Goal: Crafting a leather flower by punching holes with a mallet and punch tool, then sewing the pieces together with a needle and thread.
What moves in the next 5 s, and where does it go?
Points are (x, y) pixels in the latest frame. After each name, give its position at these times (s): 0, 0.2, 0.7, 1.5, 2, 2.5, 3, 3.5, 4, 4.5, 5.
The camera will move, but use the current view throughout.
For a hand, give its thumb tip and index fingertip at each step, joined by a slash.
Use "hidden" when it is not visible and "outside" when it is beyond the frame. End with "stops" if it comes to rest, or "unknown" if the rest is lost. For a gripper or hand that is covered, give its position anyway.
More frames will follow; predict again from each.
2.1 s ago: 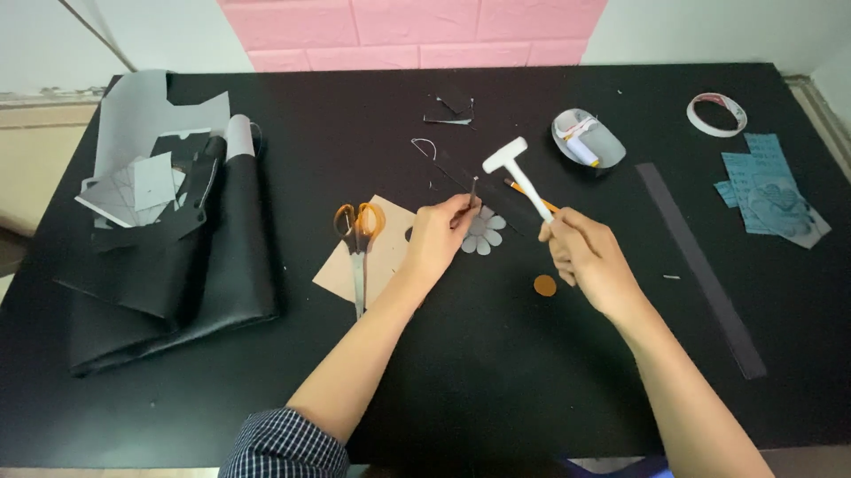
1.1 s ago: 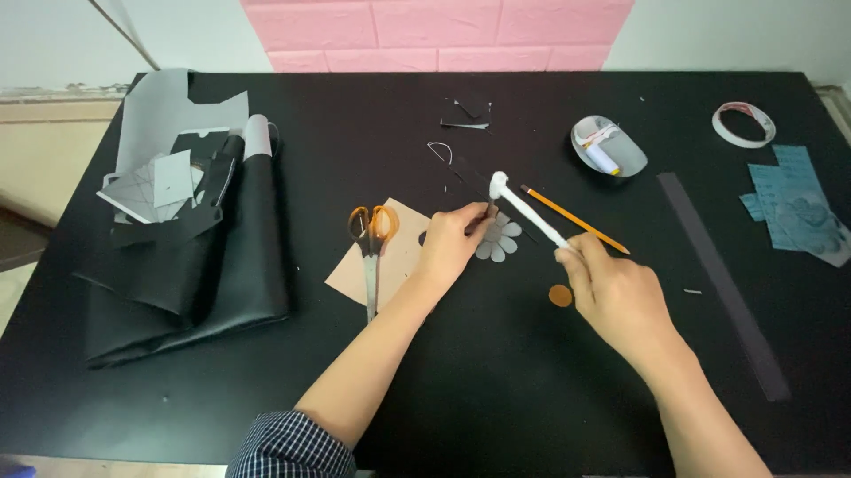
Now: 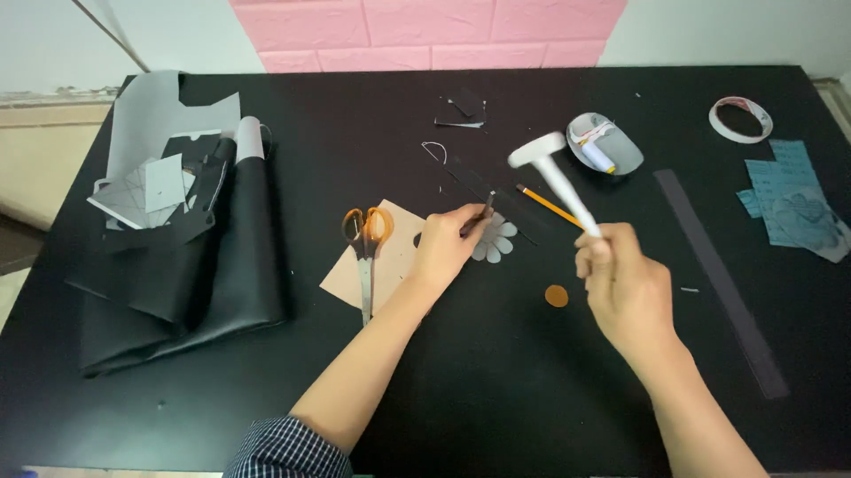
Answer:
white mallet: (561, 183) (529, 206) (584, 180) (540, 194) (534, 199) (562, 179) (539, 200) (535, 203) (534, 204) (537, 204) (565, 183)
right hand: (595, 243)/(581, 246) (569, 253)/(563, 253) (621, 235)/(596, 245) (591, 231)/(572, 250) (578, 234)/(563, 252) (588, 232)/(574, 248) (574, 243)/(570, 256) (572, 241)/(568, 256) (574, 241)/(568, 257) (578, 236)/(575, 251) (591, 238)/(579, 249)

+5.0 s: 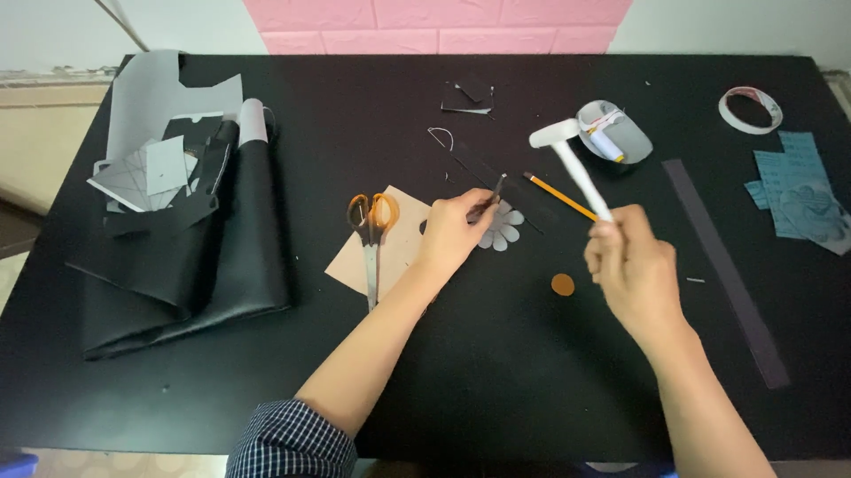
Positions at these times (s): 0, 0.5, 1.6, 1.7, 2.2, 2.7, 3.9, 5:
white mallet: (577, 170) (545, 189) (565, 180) (541, 194) (594, 157) (573, 191) (584, 200) (584, 200)
left hand: (496, 204)/(495, 194) (491, 204)/(496, 196) (496, 206)/(496, 195) (496, 204)/(496, 194) (498, 205)/(496, 195) (496, 202)/(493, 197) (501, 231)/(484, 204) (499, 230)/(484, 204)
right hand: (601, 226)/(589, 237) (583, 229)/(580, 246) (595, 230)/(585, 248) (580, 232)/(579, 249) (619, 208)/(611, 223) (585, 217)/(606, 225) (481, 192)/(489, 206) (479, 187)/(494, 204)

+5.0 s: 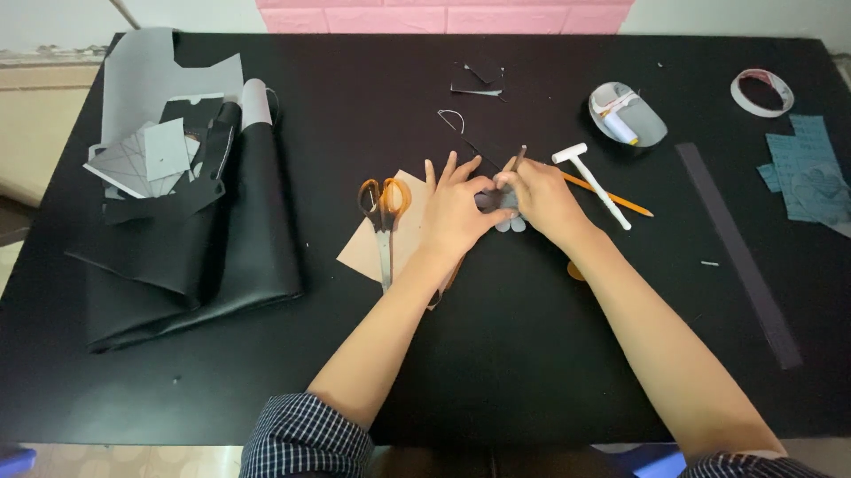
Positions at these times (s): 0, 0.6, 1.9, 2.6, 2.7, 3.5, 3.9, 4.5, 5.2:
white mallet: (594, 183) (594, 183) (578, 157) (561, 162) (555, 189) (584, 146) (566, 162) (551, 175) (543, 180)
left hand: (513, 215)/(497, 188) (531, 161)/(533, 150) (518, 183)/(512, 177) (520, 185)/(513, 178) (514, 185)/(508, 172) (519, 187)/(514, 182) stops
right hand: (495, 170)/(509, 187) (514, 167)/(518, 190) (603, 209)/(589, 198) (606, 204)/(593, 206) (605, 223)/(599, 217) (612, 207)/(611, 217) (608, 214)/(610, 224) (597, 214)/(588, 218) (594, 219)/(587, 223)

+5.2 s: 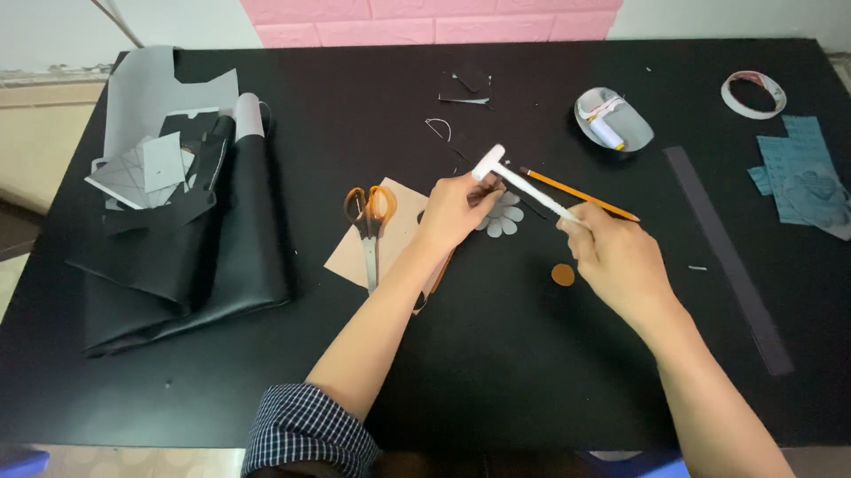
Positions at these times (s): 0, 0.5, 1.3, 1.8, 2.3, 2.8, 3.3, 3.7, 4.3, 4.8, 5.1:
white mallet: (525, 186) (540, 159) (530, 175) (540, 163) (549, 156) (526, 185) (587, 161) (581, 173) stops
metal hole punch: (500, 179) (496, 179) (494, 181) (495, 179) (495, 179) (494, 180) (490, 172) (487, 173) (519, 197) (520, 193) (540, 184)
gray leather flower cutout: (499, 214) (499, 214) (499, 214) (499, 214) (499, 214) (499, 214) (499, 214) (499, 214) (512, 232) stops
left hand: (497, 190)/(495, 188) (499, 193)/(500, 187) (499, 190)/(501, 179) (506, 191)/(504, 181) (502, 191)/(502, 181) (503, 190)/(501, 183) (497, 182)/(495, 175) (496, 183)/(493, 176) (510, 234)/(511, 212) stops
right hand: (572, 224)/(567, 227) (578, 217)/(571, 220) (576, 221)/(568, 221) (572, 229)/(570, 231) (582, 217)/(579, 222) (565, 232)/(566, 235) (601, 198)/(608, 203) (599, 191)/(621, 189) (509, 185)/(514, 201) (512, 181)/(516, 199) (526, 180)/(519, 200)

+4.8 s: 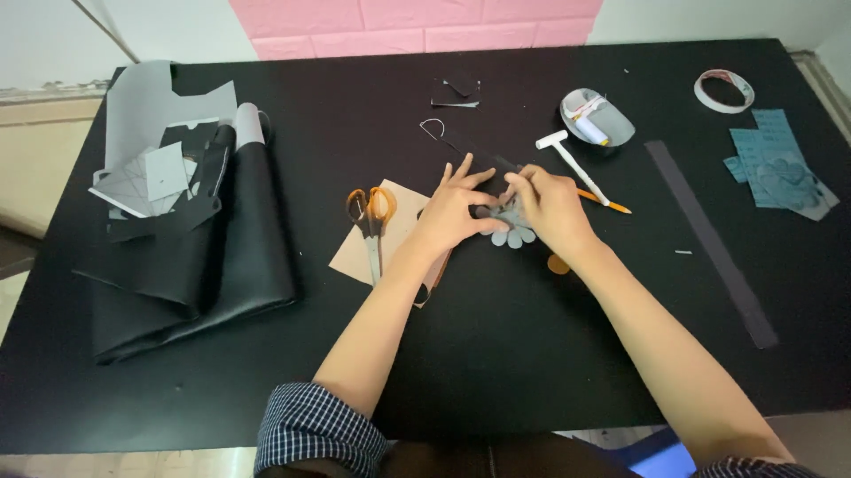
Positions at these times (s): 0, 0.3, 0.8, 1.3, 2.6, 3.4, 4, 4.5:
white mallet: (574, 166) (574, 166) (574, 166) (574, 166) (576, 125) (541, 140) (508, 167) (508, 167)
metal hole punch: (516, 186) (534, 177) (519, 179) (517, 181) (483, 176) (479, 153) stops
gray leather flower cutout: (511, 223) (511, 222) (509, 222) (506, 220) (484, 196) stops
left hand: (510, 229)/(501, 206) (512, 230)/(502, 206) (509, 230)/(502, 210) (510, 181)/(513, 156) (492, 179)/(487, 179) (487, 170)/(487, 168) stops
right hand: (508, 175)/(512, 192) (521, 173)/(515, 193) (499, 182)/(510, 199) (506, 186)/(514, 204) (592, 157)/(572, 166) (572, 173)/(552, 167) (535, 199)/(525, 196) (536, 200)/(527, 198)

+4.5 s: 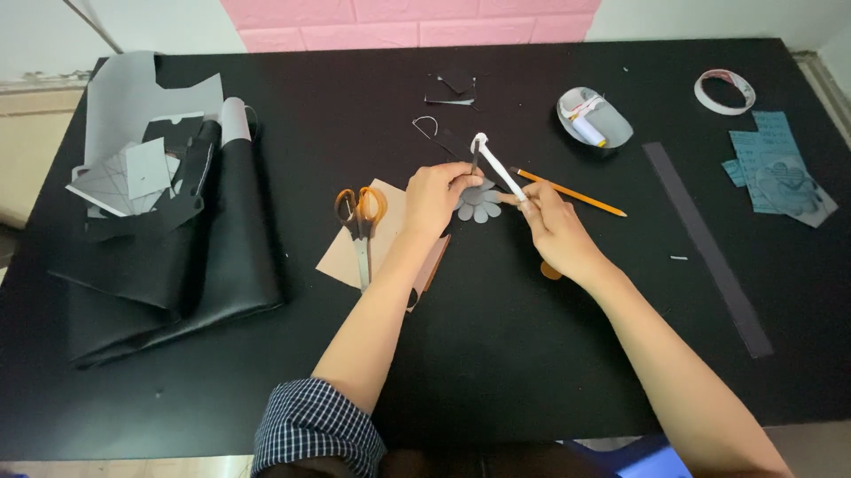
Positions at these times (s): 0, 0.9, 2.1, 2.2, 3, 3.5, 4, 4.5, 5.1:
white mallet: (501, 170) (515, 159) (541, 130) (520, 150) (522, 150) (523, 147) (527, 141) (558, 129) (571, 160)
metal hole punch: (475, 161) (477, 163) (481, 163) (479, 163) (478, 164) (477, 164) (476, 165) (495, 162) (507, 175)
gray leather flower cutout: (477, 199) (480, 200) (480, 200) (480, 200) (480, 200) (480, 200) (480, 200) (468, 201) (497, 225)
left hand: (478, 173)/(481, 171) (481, 179)/(482, 176) (480, 180)/(481, 175) (477, 180)/(480, 175) (478, 182)/(480, 175) (481, 181)/(479, 175) (482, 181)/(479, 176) (478, 177)/(476, 176) (515, 201)/(509, 196)
right hand: (529, 205)/(520, 202) (547, 199)/(542, 200) (564, 191)/(552, 196) (546, 201)/(548, 208) (549, 199)/(547, 213) (543, 202)/(548, 215) (556, 190)/(551, 217) (583, 165)/(576, 196) (580, 168)/(593, 165)

